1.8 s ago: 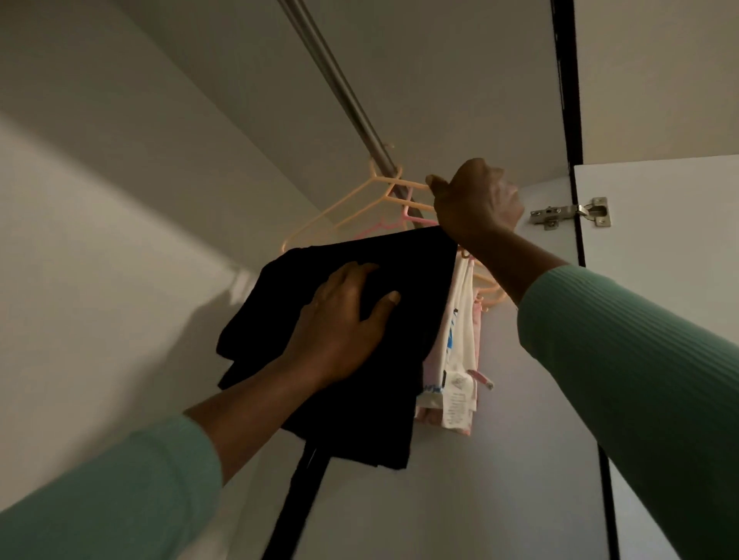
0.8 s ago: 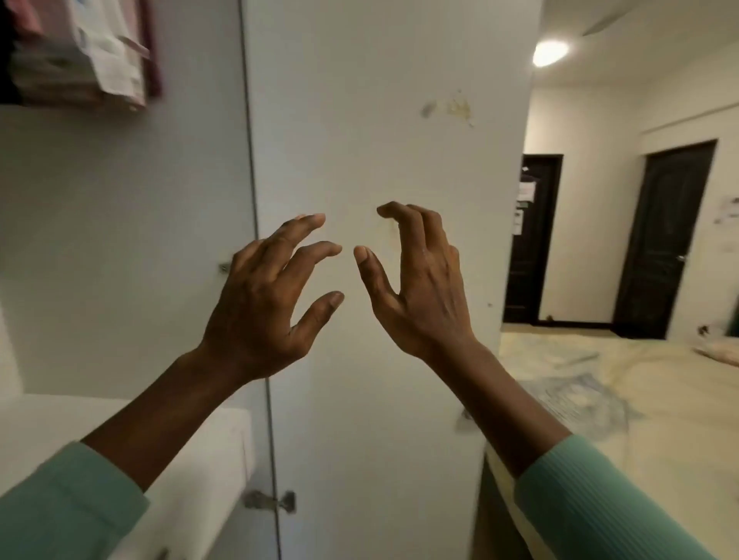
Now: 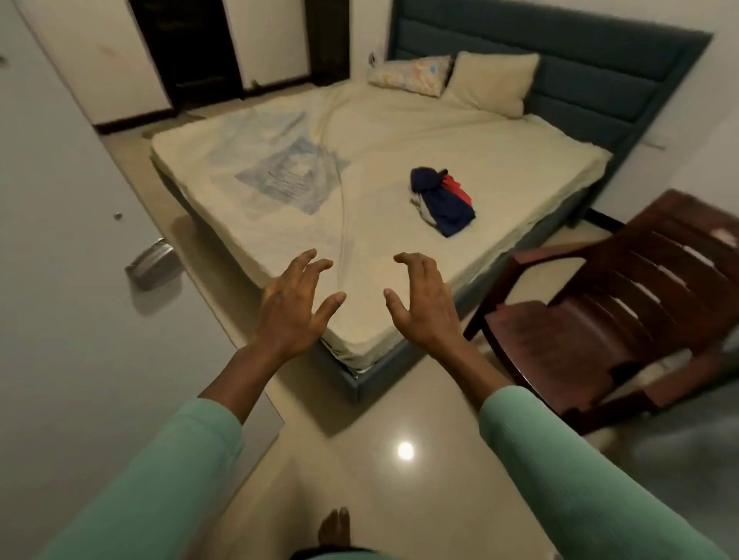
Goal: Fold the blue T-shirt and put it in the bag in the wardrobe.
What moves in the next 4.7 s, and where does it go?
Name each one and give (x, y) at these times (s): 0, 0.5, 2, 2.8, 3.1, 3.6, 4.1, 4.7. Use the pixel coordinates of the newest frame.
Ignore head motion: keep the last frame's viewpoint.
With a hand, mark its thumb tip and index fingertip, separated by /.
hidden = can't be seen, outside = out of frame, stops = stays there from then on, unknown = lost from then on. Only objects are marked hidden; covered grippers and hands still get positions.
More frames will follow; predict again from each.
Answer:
navy blue T-shirt: (442, 202) (442, 202) (438, 184) (451, 124) (456, 116) (454, 157) (436, 161) (404, 167)
left hand: (343, 293)/(332, 266) (407, 269)/(401, 250) (426, 232)/(416, 220) (451, 138)/(438, 137) (434, 96)/(443, 90) (450, 59)/(451, 69) (422, 112)/(416, 125) (392, 142)/(389, 146)
right hand: (385, 292)/(398, 260) (436, 273)/(454, 251) (461, 210)/(469, 208) (454, 113)/(454, 114) (469, 75)/(470, 64) (466, 97)/(459, 88) (435, 61)/(437, 79) (425, 68)/(425, 83)

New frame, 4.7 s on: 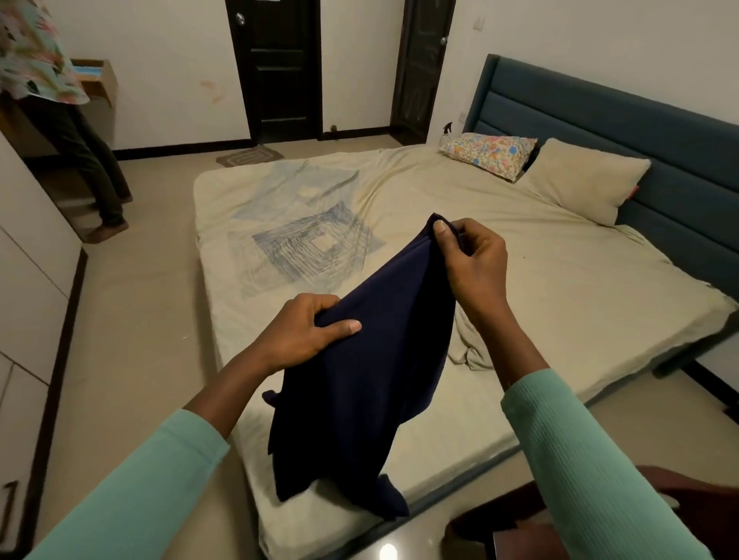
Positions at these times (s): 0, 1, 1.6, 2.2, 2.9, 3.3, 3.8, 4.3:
navy blue T-shirt: (364, 375) (519, 458) (461, 451) (340, 373) (330, 366) (331, 371) (343, 396) (340, 395)
left hand: (359, 324)/(353, 329) (445, 436)/(424, 447) (352, 376)/(353, 394) (284, 341)/(279, 347) (297, 347)/(271, 345) (289, 341)/(266, 342) (304, 381)/(302, 376) (321, 370)/(316, 370)
right hand: (438, 223)/(436, 243) (629, 323)/(626, 317) (523, 305)/(518, 297) (395, 296)/(391, 298) (381, 286)/(382, 287) (381, 292)/(378, 293) (399, 325)/(398, 319) (380, 326)/(379, 317)

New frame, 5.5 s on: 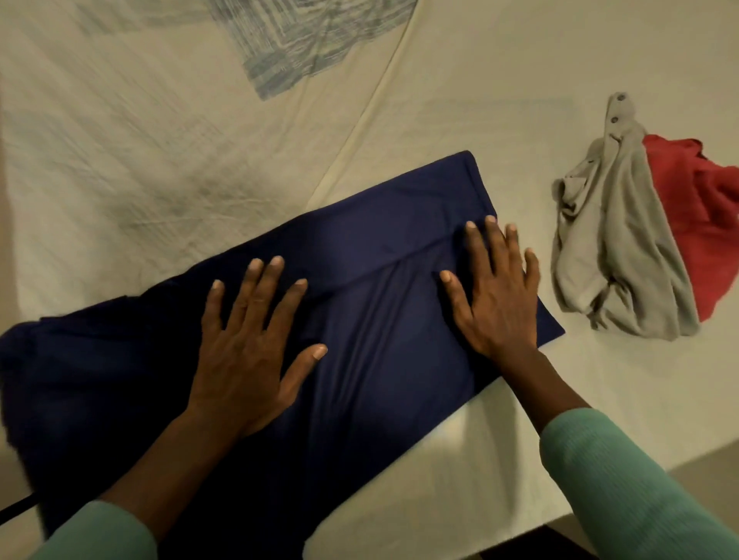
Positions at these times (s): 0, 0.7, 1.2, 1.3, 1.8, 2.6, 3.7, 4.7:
navy blue T-shirt: (312, 352) (286, 377) (288, 390) (292, 395) (273, 357) (262, 322) (239, 366) (235, 373)
left hand: (324, 354)/(303, 292) (353, 503)/(361, 447) (313, 515)/(340, 486) (307, 520)/(337, 507) (231, 376)/(265, 363) (143, 404)/(121, 382) (40, 376)/(4, 349) outside
right hand: (455, 273)/(485, 234) (543, 322)/(575, 331) (566, 338)/(580, 319) (571, 329)/(579, 314) (510, 231)/(516, 236) (260, 370)/(253, 344) (146, 444)/(123, 414) (166, 484)/(122, 464)

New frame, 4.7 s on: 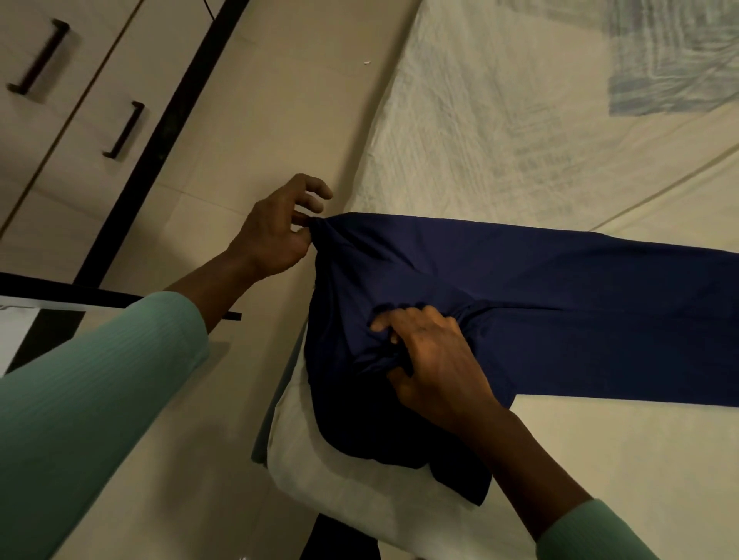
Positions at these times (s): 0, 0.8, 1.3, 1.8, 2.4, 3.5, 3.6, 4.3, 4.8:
navy blue T-shirt: (479, 323) (498, 304) (493, 343) (492, 326) (483, 325) (504, 319) (504, 320) (524, 327) (539, 327)
left hand: (316, 229)/(326, 201) (353, 388)/(369, 342) (395, 354)/(377, 299) (397, 302)/(375, 270) (349, 247)/(362, 269) (375, 249)/(346, 279) (367, 250)/(339, 279) (370, 435)/(379, 405) (348, 325)/(349, 326)
right hand: (395, 371)/(377, 335) (424, 340)/(432, 334) (436, 304)/(441, 272) (442, 278)/(469, 248) (464, 275)/(465, 275) (457, 240)/(458, 272) (455, 240)/(456, 270) (479, 404)/(486, 420) (522, 265)/(501, 260)

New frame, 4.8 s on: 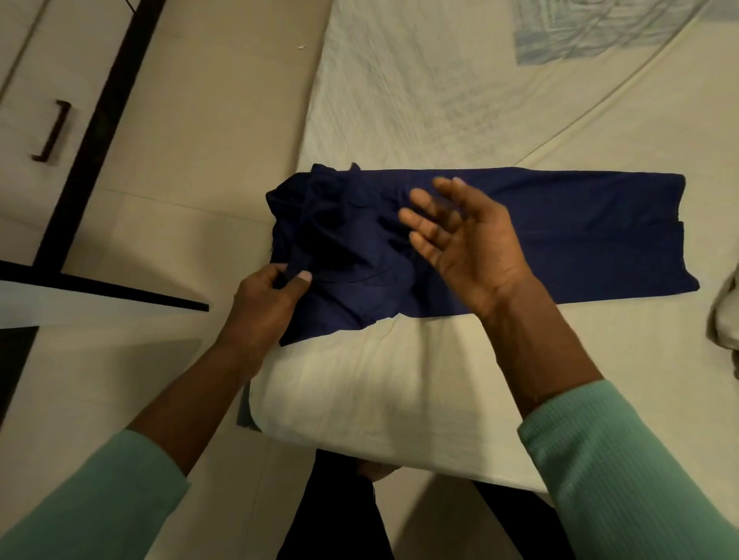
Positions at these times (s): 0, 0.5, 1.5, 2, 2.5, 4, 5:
navy blue T-shirt: (473, 245) (463, 242) (468, 239) (473, 242) (476, 234) (475, 222) (437, 234)
left hand: (308, 270)/(309, 272) (307, 316)/(283, 253) (307, 191)/(307, 190) (326, 169)/(323, 164) (319, 153)/(323, 153) (405, 250)/(389, 219) (511, 252)/(502, 201)
right hand: (446, 184)/(430, 184) (387, 317)/(393, 286) (411, 178)/(405, 201) (397, 189)/(401, 190) (411, 170)/(411, 176) (453, 236)/(456, 223) (596, 218)/(609, 188)

